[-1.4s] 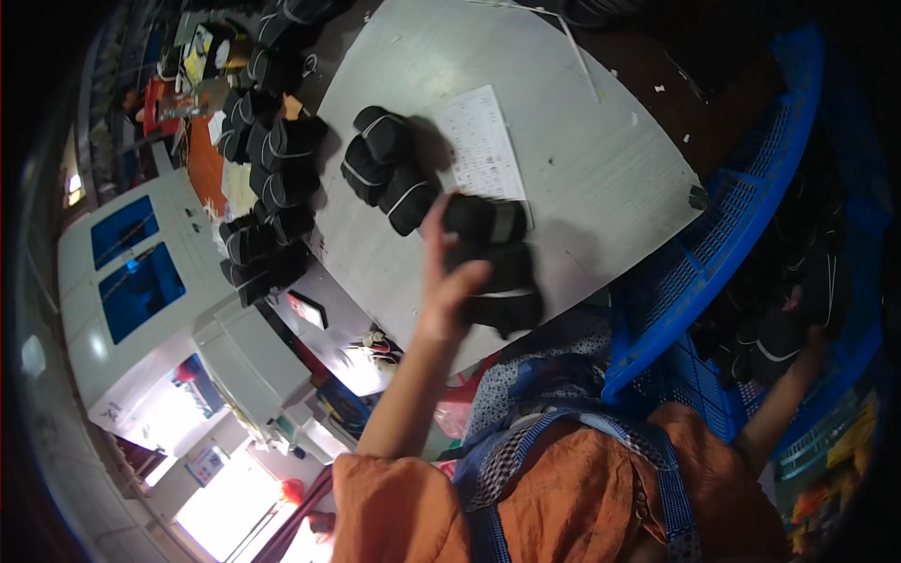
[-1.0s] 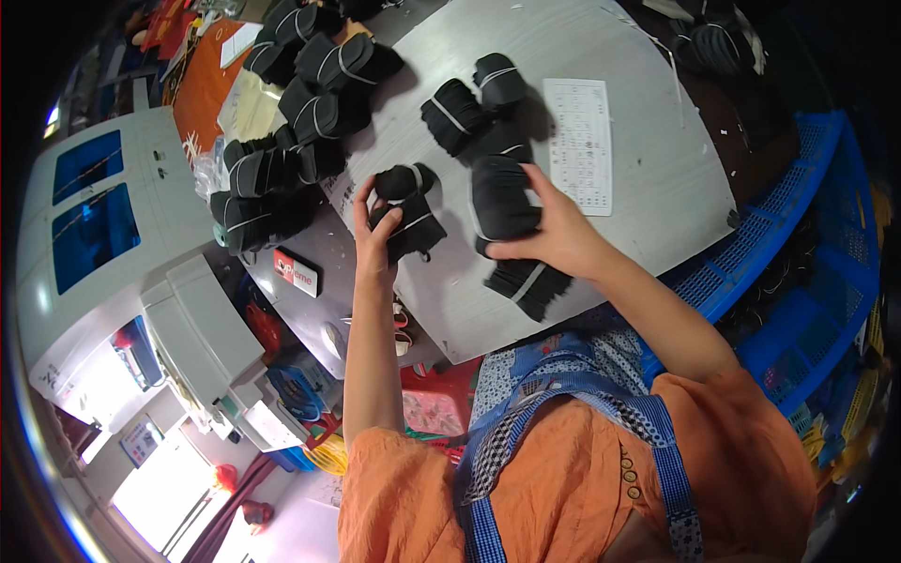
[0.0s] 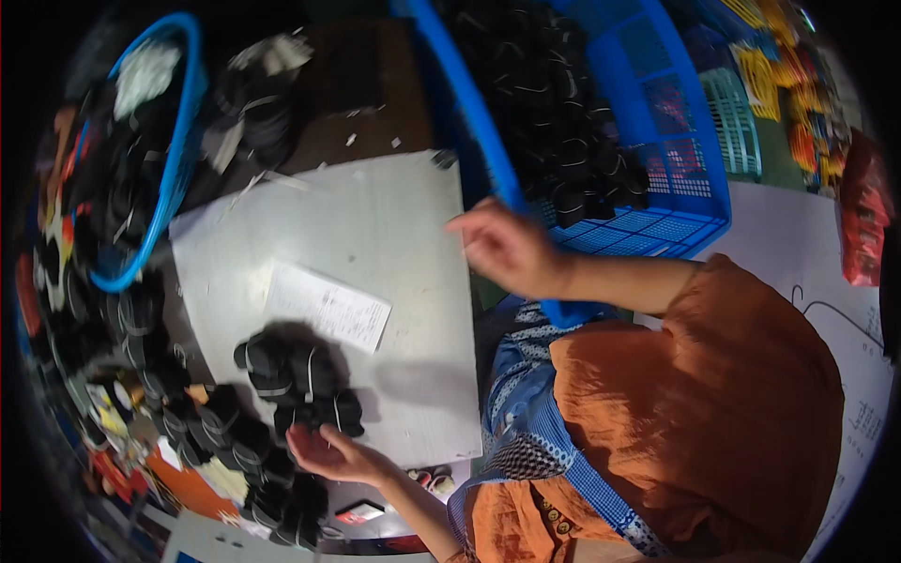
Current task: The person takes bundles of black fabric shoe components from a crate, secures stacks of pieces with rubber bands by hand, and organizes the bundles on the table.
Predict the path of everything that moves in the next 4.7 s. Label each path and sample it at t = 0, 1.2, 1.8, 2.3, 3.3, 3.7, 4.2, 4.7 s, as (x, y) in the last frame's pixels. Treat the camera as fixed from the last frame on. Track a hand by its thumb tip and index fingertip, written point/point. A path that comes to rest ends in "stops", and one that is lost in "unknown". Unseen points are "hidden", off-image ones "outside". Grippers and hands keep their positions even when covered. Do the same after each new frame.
small black fabric bundle: hidden (573, 227) (597, 254) (604, 264) (565, 275) (378, 454) (372, 423) hidden
bunch of tied black fabric bundles: hidden hidden hidden (494, 212) (612, 138) (396, 394) (367, 393) (367, 393)
left hand: (319, 431)/(288, 434) (587, 237)/(553, 213) (606, 240)/(588, 218) (618, 232)/(596, 211) (551, 287)/(512, 222) (369, 433)/(349, 447) (314, 475)/(295, 481) (604, 239)/(609, 213)
right hand: (468, 255)/(453, 231) (499, 185)/(490, 166) (497, 228)/(487, 220) (481, 190)/(473, 176) (623, 134)/(613, 114) (417, 393)/(385, 390) (416, 381)/(383, 367) (513, 172)/(511, 166)

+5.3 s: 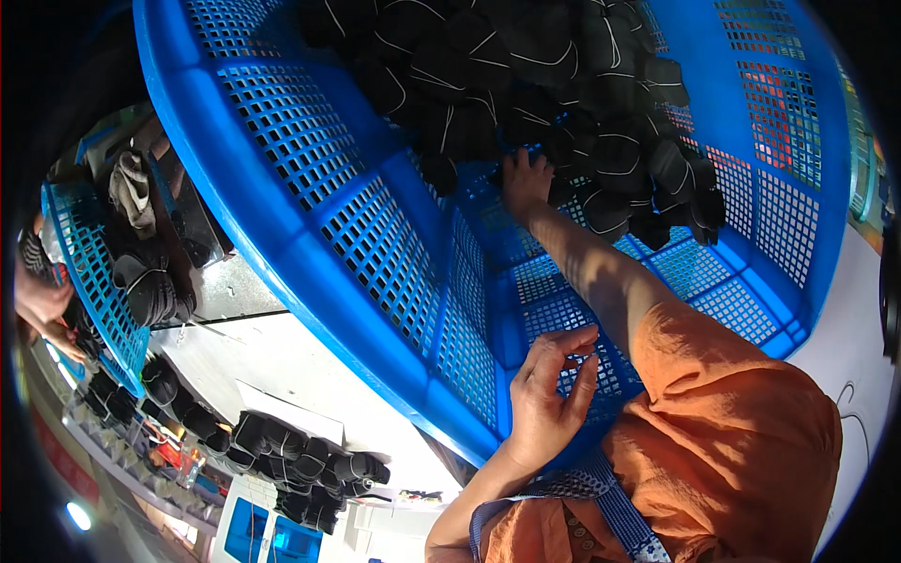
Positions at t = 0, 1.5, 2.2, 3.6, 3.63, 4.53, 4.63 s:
banded black fabric bundle: hidden (575, 339) (292, 482) hidden hidden hidden hidden
bunch of black fabric bundles: hidden hidden (213, 426) (220, 406) stops
left hand: (588, 358)/(588, 330) (601, 365)/(574, 286) (296, 476)/(269, 474) (503, 349)/(501, 320) (504, 352)/(500, 323) (521, 274)/(406, 153) (532, 272)/(426, 140)
right hand: (508, 174)/(507, 159) (479, 131)/(446, 107) (264, 435)/(186, 410) (398, 109)/(390, 72) (393, 109)/(385, 69) (393, 37)/(367, 18) outside

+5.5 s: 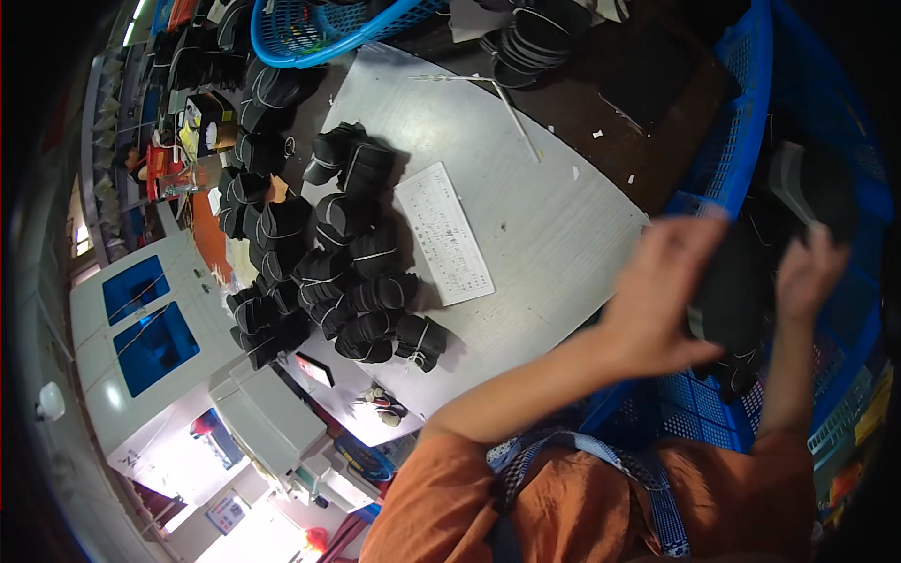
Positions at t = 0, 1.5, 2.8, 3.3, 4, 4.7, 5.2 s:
small black fabric bundle: (814, 190) (459, 127) stops
slim stack of black shoe pieces: hidden (809, 226) (741, 234) (744, 263) (724, 337) (459, 362) (373, 349)
thick stack of black shoe pieces: hidden hidden hidden (755, 128) (793, 341) (552, 334) (363, 262)
left hand: (702, 328)/(700, 206) (743, 292)/(762, 280) (763, 278)/(729, 218) (757, 278)/(737, 240) (734, 340)/(740, 309) (450, 386)/(495, 341) (360, 371)/(389, 322)
right hand: (804, 210)/(812, 171) (811, 236)/(817, 226) (757, 267)/(759, 243) (753, 132)/(766, 127) (763, 382)/(777, 340) (574, 404)/(584, 329) (380, 312)/(386, 247)

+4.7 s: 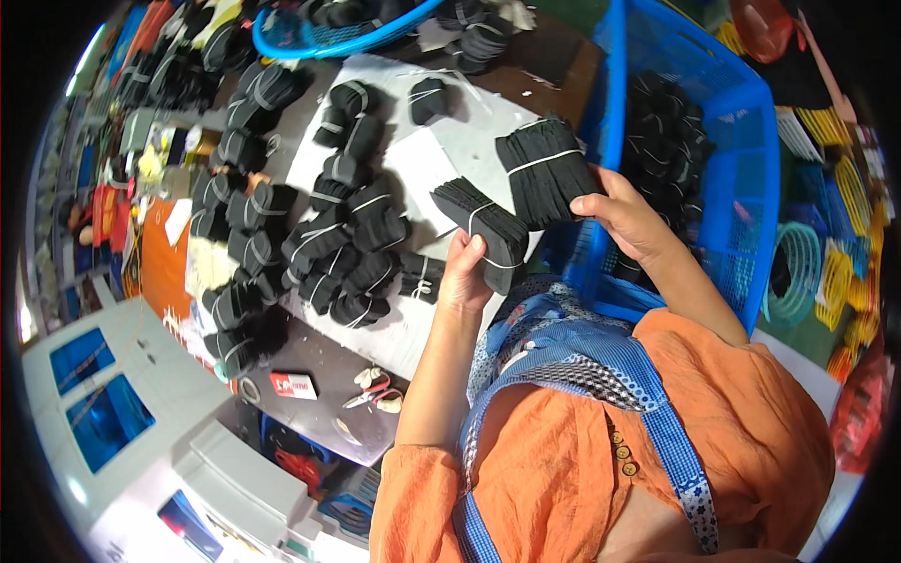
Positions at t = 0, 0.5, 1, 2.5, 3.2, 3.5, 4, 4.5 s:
slim stack of black shoe pieces: (481, 229) (382, 284) (334, 287) hidden hidden hidden hidden hidden
thick stack of black shoe pieces: (546, 172) (389, 174) (322, 156) (250, 201) hidden hidden hidden hidden
thick stack of black shoe pieces: hidden hidden hidden hidden hidden (660, 163) (660, 183) (609, 185)
left hand: (485, 237)/(501, 216) (376, 300)/(392, 262) (325, 299)/(341, 264) (260, 201)/(245, 199) (288, 156)/(278, 138) (545, 221)/(557, 187) (658, 195)/(643, 159) (597, 193)/(585, 172)
right hand: (580, 201)/(562, 175) (415, 196)/(406, 164) (334, 176)/(339, 139) (322, 191)/(315, 183) (661, 258)/(665, 245) (653, 177)/(671, 169) (679, 181)/(679, 172) (630, 164)/(633, 148)

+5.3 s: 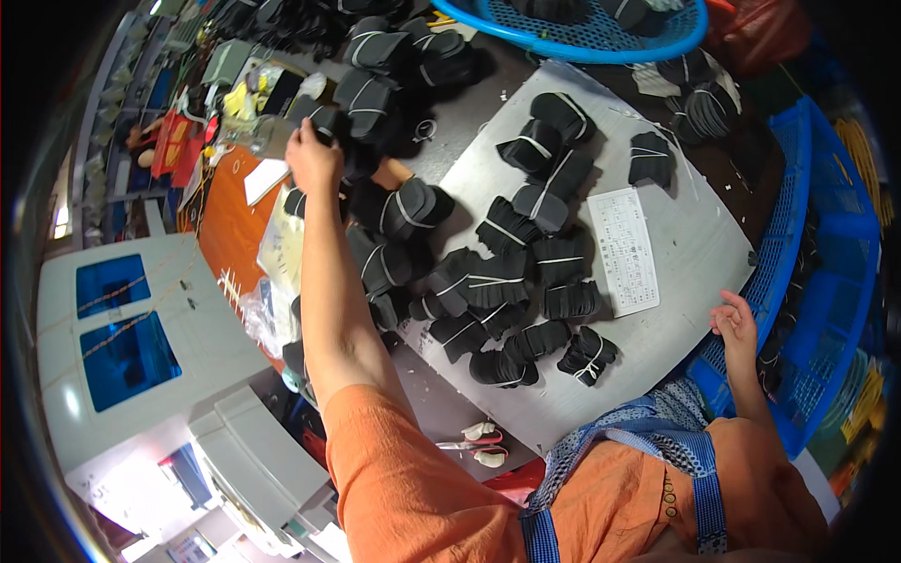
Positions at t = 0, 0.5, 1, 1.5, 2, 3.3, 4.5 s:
thick stack of black shoe pieces: hidden hidden (756, 293) (789, 308) (764, 295) (355, 274) hidden
left hand: (337, 137)/(299, 122) (506, 203)/(510, 164) (747, 346)/(762, 337) (778, 359)/(793, 323) (759, 328)/(745, 271) (359, 291)/(322, 254) (751, 329)/(767, 313)
right hand: (716, 314)/(719, 293) (765, 340)/(769, 328) (751, 290)/(758, 297) (789, 327)/(801, 315) (761, 334)/(801, 279) (675, 327)/(676, 298) (757, 260)/(767, 256)

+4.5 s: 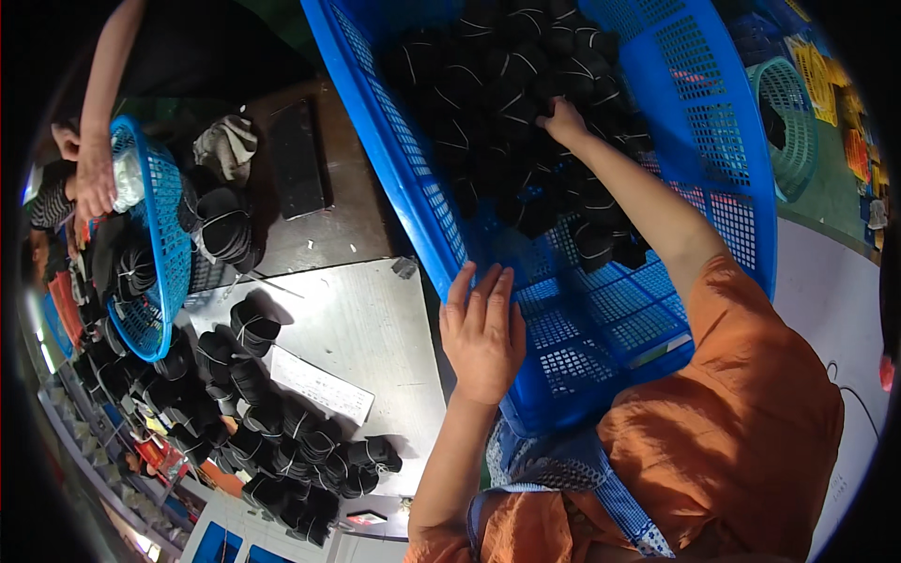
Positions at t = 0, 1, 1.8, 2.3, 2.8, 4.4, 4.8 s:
thick stack of black shoe pieces: (529, 115) (518, 352) (277, 504) (236, 477) hidden hidden hidden
thick stack of black shoe pieces: hidden hidden hidden hidden hidden (440, 308) (342, 394)
left hand: (505, 308)/(505, 273) (467, 392)/(469, 321) (279, 523)/(268, 472) (238, 472)/(230, 487) (242, 481)/(229, 479) (448, 377)/(416, 300) (367, 432)/(362, 393)
right hand: (533, 121)/(544, 99) (571, 325)/(520, 352) (284, 488)/(250, 523) (386, 360)/(340, 334) (496, 321)/(468, 301) (461, 327)/(472, 215) (332, 421)/(316, 322)

